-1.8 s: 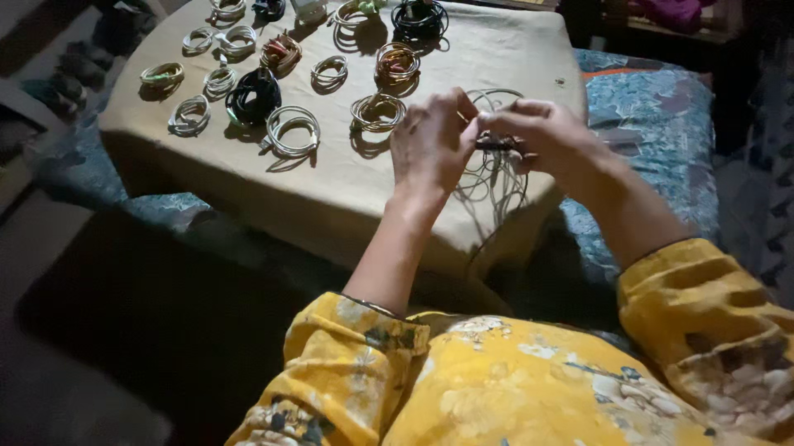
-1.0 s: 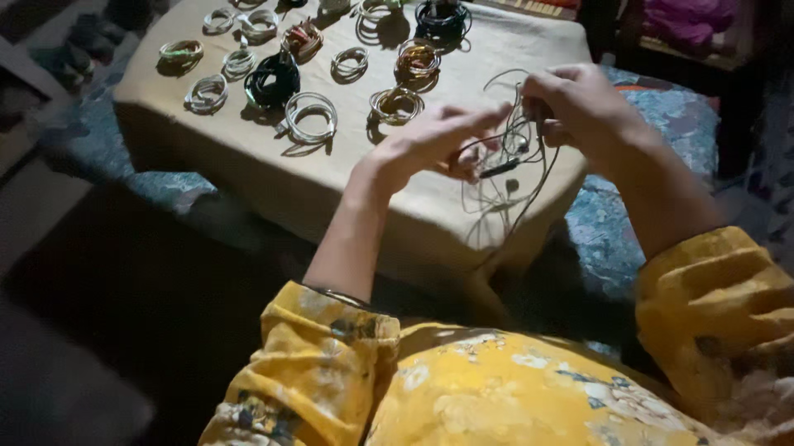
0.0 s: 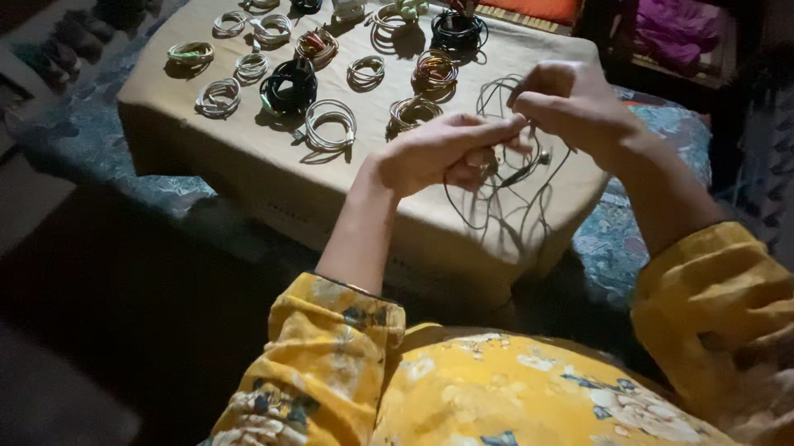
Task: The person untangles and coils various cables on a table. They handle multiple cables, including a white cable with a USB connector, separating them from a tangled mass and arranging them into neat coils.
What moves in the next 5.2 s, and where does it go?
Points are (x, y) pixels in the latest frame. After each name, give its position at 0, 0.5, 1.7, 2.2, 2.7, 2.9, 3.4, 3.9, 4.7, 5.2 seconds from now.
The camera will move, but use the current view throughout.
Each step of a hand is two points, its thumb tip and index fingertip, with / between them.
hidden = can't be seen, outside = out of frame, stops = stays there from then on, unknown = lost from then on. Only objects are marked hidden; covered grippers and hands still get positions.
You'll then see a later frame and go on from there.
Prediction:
black earphone cable: (516, 176) (530, 151) (514, 183) (514, 180) (469, 194) (476, 200) (481, 196) (481, 184) (457, 206) (449, 211)
gray wired earphones: (511, 155) (519, 160) (505, 152) (504, 153) (485, 153) (488, 152) (488, 152) (491, 151) (482, 167) (481, 152)
left hand: (514, 123)/(527, 148) (388, 66)/(399, 55) (497, 115)/(487, 122) (431, 82)/(441, 76) (467, 180)/(465, 195) (485, 206)/(486, 220) (487, 221)/(451, 232) (479, 162)/(479, 172) (437, 164)/(438, 189) (443, 180)/(428, 182)
right hand: (522, 103)/(518, 101) (577, 106)/(564, 111) (541, 98)/(524, 109) (561, 104)/(549, 112) (545, 144)/(549, 147) (504, 178)/(514, 179) (501, 182)/(507, 182) (482, 217)/(481, 213) (503, 149)/(502, 138) (478, 196)/(480, 185)

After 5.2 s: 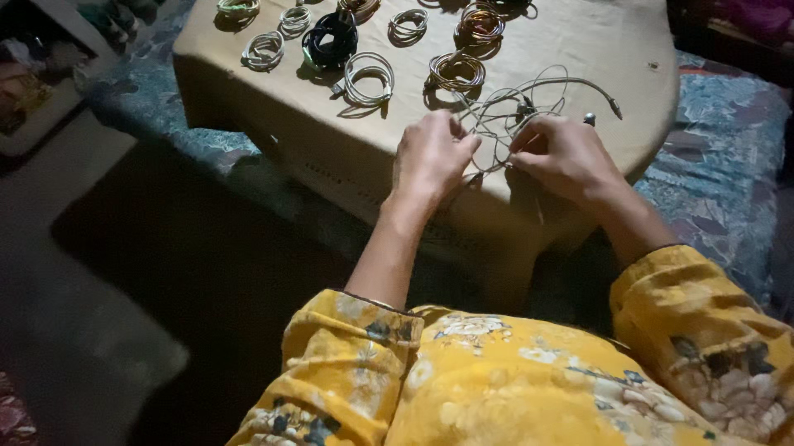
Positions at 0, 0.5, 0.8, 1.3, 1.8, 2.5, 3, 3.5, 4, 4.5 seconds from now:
black earphone cable: (481, 173) (507, 141) (514, 155) (522, 180) (549, 170) (549, 168) (598, 166) (602, 100) (618, 171) (598, 181)
gray wired earphones: (521, 111) (530, 105) (530, 108) (528, 125) (537, 122) (548, 125) (544, 133) (529, 134) (547, 137) (549, 139)
left hand: (478, 139)/(462, 142) (501, 152)/(502, 150) (496, 124)/(497, 148) (503, 109)/(503, 119) (523, 79)/(530, 89) (541, 105)/(537, 82) (534, 99)/(530, 99) (501, 80)/(507, 88) (526, 117)/(530, 110) (531, 104)/(530, 89)
right hand: (513, 158)/(517, 147) (514, 125)/(511, 142) (522, 131)/(520, 139) (543, 122)/(539, 130) (576, 80)/(581, 81) (557, 94)/(555, 83) (581, 110)/(574, 103) (634, 100)/(625, 112) (586, 87)/(584, 83) (557, 101)/(544, 95)

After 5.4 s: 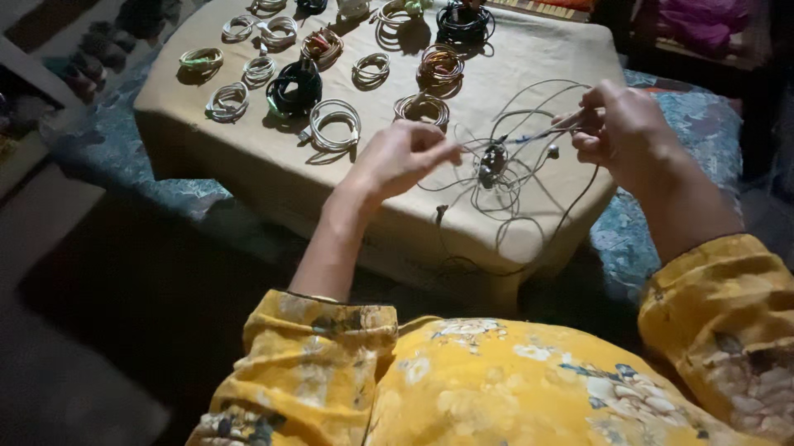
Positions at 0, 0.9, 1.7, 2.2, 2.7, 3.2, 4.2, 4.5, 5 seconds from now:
black earphone cable: (546, 136) (523, 156) (512, 115) (534, 172) (495, 135) (520, 135) (542, 133) (516, 125) (447, 188)
gray wired earphones: (499, 167) (501, 183) (500, 165) (508, 180) (486, 176) (501, 178) (504, 188) (497, 174) (490, 153)
left hand: (461, 146)/(451, 151) (508, 146)/(525, 127) (380, 94)/(400, 81) (523, 164)/(511, 154) (405, 84)/(419, 72) (480, 168)/(443, 129) (531, 171)/(499, 138) (432, 79)/(433, 86) (345, 80)/(334, 115)
right hand: (598, 97)/(588, 108) (567, 71)/(561, 85) (610, 73)/(590, 93) (552, 87)/(550, 116) (545, 125)/(551, 116) (575, 84)/(577, 106) (563, 69)/(578, 89) (606, 65)/(591, 78) (577, 116)/(568, 130)

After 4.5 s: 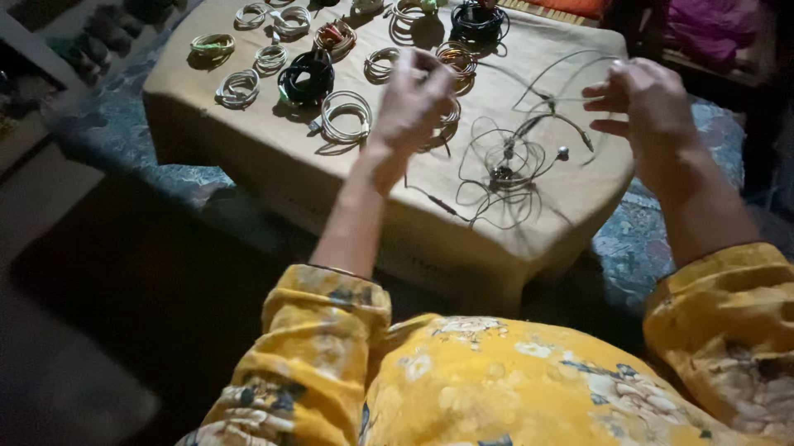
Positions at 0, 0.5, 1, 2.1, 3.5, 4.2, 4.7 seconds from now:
black earphone cable: (527, 121) (455, 181) (441, 217) (518, 165) (600, 96) (629, 118) (595, 122)
gray wired earphones: (509, 167) (501, 148) (485, 157) (502, 175) (514, 162) (523, 160) (532, 179)
left hand: (447, 71)/(448, 78) (365, 65)/(351, 100) (427, 157)/(412, 177) (496, 86)/(518, 104) (379, 132)/(409, 125) (417, 145)/(425, 159) (536, 160)/(524, 165)
right hand: (619, 67)/(603, 79) (586, 117)/(577, 131) (474, 185)/(514, 212) (554, 189)/(539, 194) (775, 63)/(726, 66) (776, 97)/(732, 87) (751, 50)/(697, 60)

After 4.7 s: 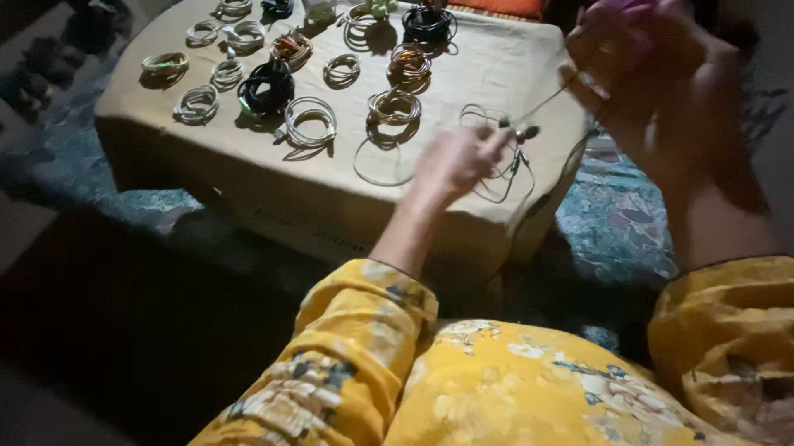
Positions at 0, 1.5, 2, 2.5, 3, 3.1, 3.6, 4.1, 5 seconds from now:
black earphone cable: (552, 99) (585, 134) (555, 158) (509, 127) (442, 157) (442, 149) (503, 128) (486, 157) (478, 114)
gray wired earphones: (502, 161) (488, 163) (482, 168) (481, 190) stops
left hand: (504, 142)/(494, 149) (427, 137)/(441, 154) (419, 218)/(413, 228) (481, 156)/(490, 126) (429, 167)/(439, 151) (426, 168)/(443, 159) (494, 185)/(496, 165) (460, 178)/(438, 174) (348, 168)/(342, 186)
right hand: (672, 20)/(629, 33) (614, 133)/(576, 136) (575, 133)/(567, 138) (522, 94)/(508, 100) (462, 160)/(457, 159) (462, 148)/(456, 154) (524, 90)/(527, 129) (515, 131)/(534, 168) (574, 74)/(583, 103)

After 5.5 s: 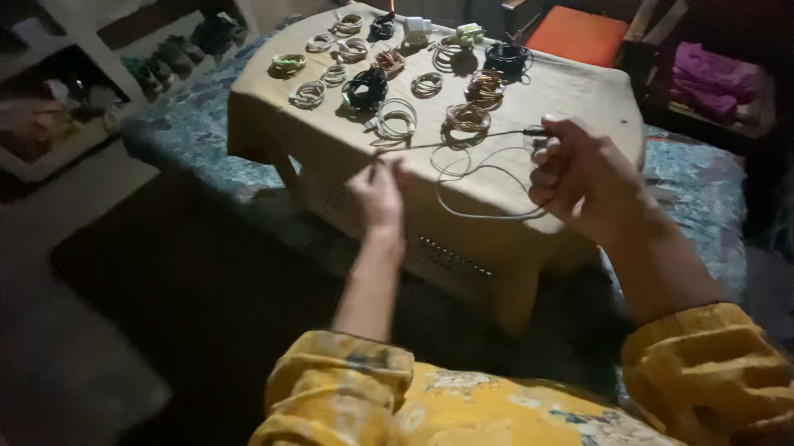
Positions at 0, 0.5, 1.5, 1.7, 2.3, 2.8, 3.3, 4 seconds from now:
black earphone cable: (478, 138) (484, 146) (457, 174) (470, 181) (488, 165) (433, 132) (436, 149) (444, 191)
left hand: (395, 159)/(402, 170) (397, 171)/(410, 196) (326, 145)/(324, 128) (365, 131)/(372, 113) (446, 138)/(497, 112) (396, 108)/(416, 84) (405, 127)/(426, 105) (453, 163)/(468, 153)
right hand: (564, 123)/(558, 142) (590, 125)/(577, 137) (580, 169)/(563, 189) (564, 171)/(557, 212) (549, 113)/(527, 140) (477, 168)/(476, 187) (503, 161)/(505, 176) (461, 190)/(454, 178)

